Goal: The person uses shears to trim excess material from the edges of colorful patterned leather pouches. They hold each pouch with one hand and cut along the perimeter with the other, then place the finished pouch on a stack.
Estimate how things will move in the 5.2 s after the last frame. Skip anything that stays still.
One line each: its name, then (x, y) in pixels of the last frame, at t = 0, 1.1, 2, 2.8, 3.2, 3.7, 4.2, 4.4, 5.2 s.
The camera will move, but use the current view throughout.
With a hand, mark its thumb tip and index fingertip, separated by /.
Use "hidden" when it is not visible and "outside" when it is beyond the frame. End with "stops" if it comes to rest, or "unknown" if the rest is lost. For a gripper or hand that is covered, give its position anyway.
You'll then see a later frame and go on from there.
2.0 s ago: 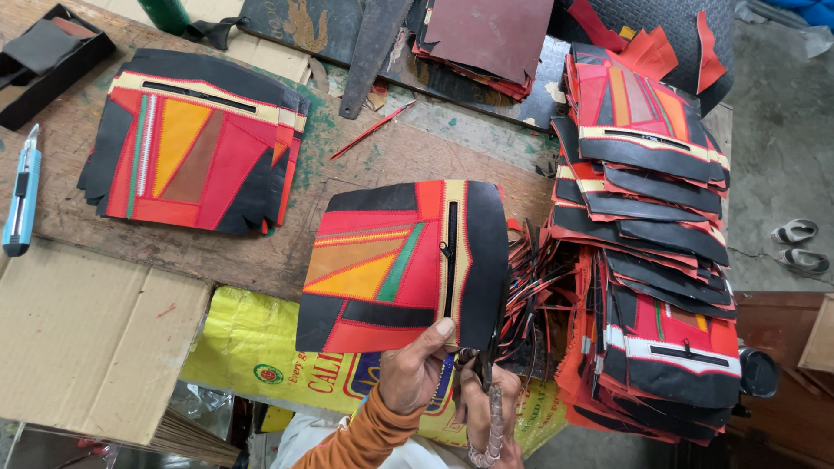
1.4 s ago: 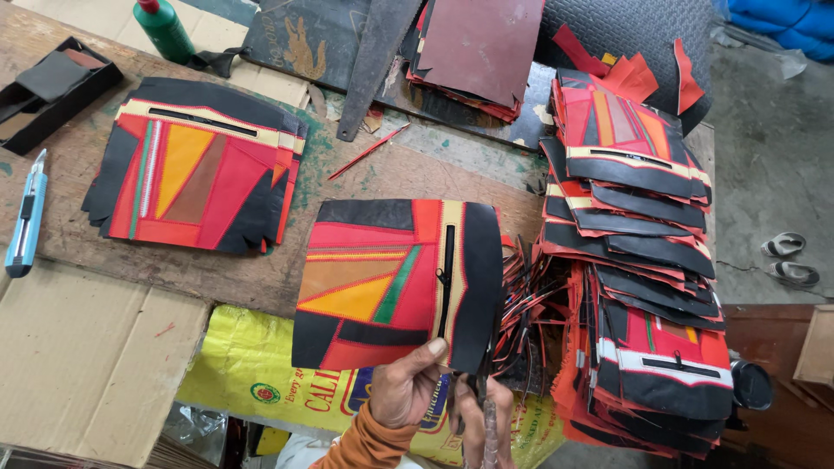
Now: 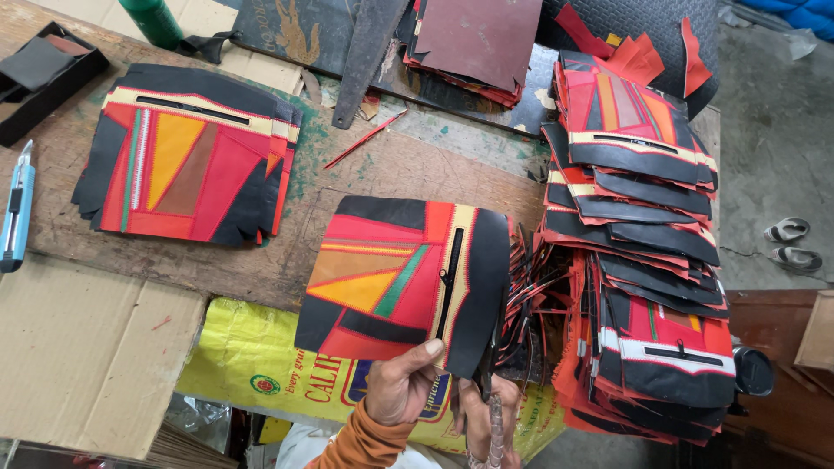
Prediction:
patchwork leather pouch with zipper: (407, 280) (408, 295) (408, 294) (408, 314) (408, 317) (409, 316) (408, 317) (409, 325) (414, 331)
left hand: (430, 345)/(448, 340) (427, 357)/(440, 344) (425, 357)/(432, 353) (424, 375)/(432, 351) (421, 380)/(431, 357) (423, 378)/(434, 357) (422, 379)/(435, 361) (419, 392)/(429, 364) (425, 394)/(425, 372)
right hand: (464, 376)/(460, 398) (464, 376)/(451, 374) (462, 382)/(453, 397) (462, 382)/(455, 393) (460, 381)/(453, 387) (464, 386)/(454, 393) (465, 388)/(456, 403) (469, 382)/(459, 388) (473, 379)/(467, 386)

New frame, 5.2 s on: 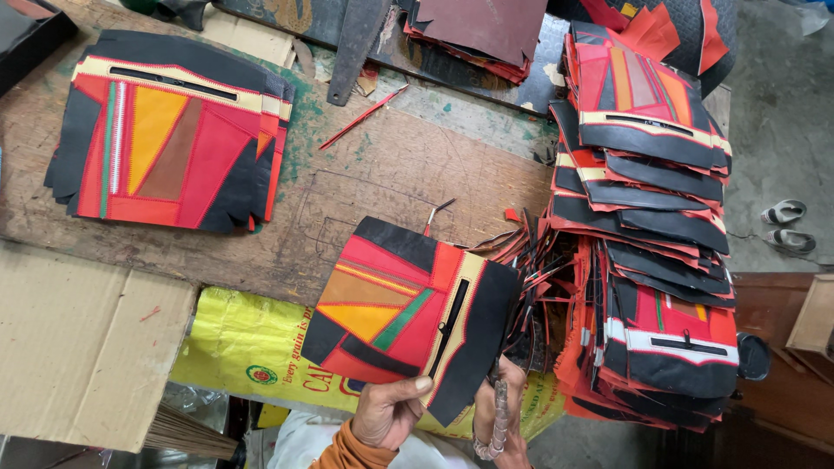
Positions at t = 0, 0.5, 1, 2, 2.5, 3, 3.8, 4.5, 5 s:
patchwork leather pouch with zipper: (413, 315) (412, 314) (406, 318) (410, 249) (417, 243) (430, 127) (386, 210) (395, 192) (395, 194)
black shears with wrapped handle: (498, 362) (498, 362) (497, 358) (506, 319) (501, 318) (510, 325) (475, 273) (457, 322) (462, 316)
left hand: (424, 378)/(424, 356) (419, 381)/(418, 356) (413, 385)/(419, 348) (396, 380)/(411, 330) (399, 223)/(420, 155) (366, 167)/(367, 136) (406, 257)/(402, 225) (424, 228)/(416, 191) (440, 242)/(430, 213)
right hand: (472, 363)/(467, 370) (470, 367)/(466, 382) (472, 365)/(463, 380) (481, 333)/(465, 349) (479, 334)/(465, 349) (478, 341)/(465, 347) (438, 290)/(440, 305) (437, 361)/(432, 354) (439, 335)/(438, 334)

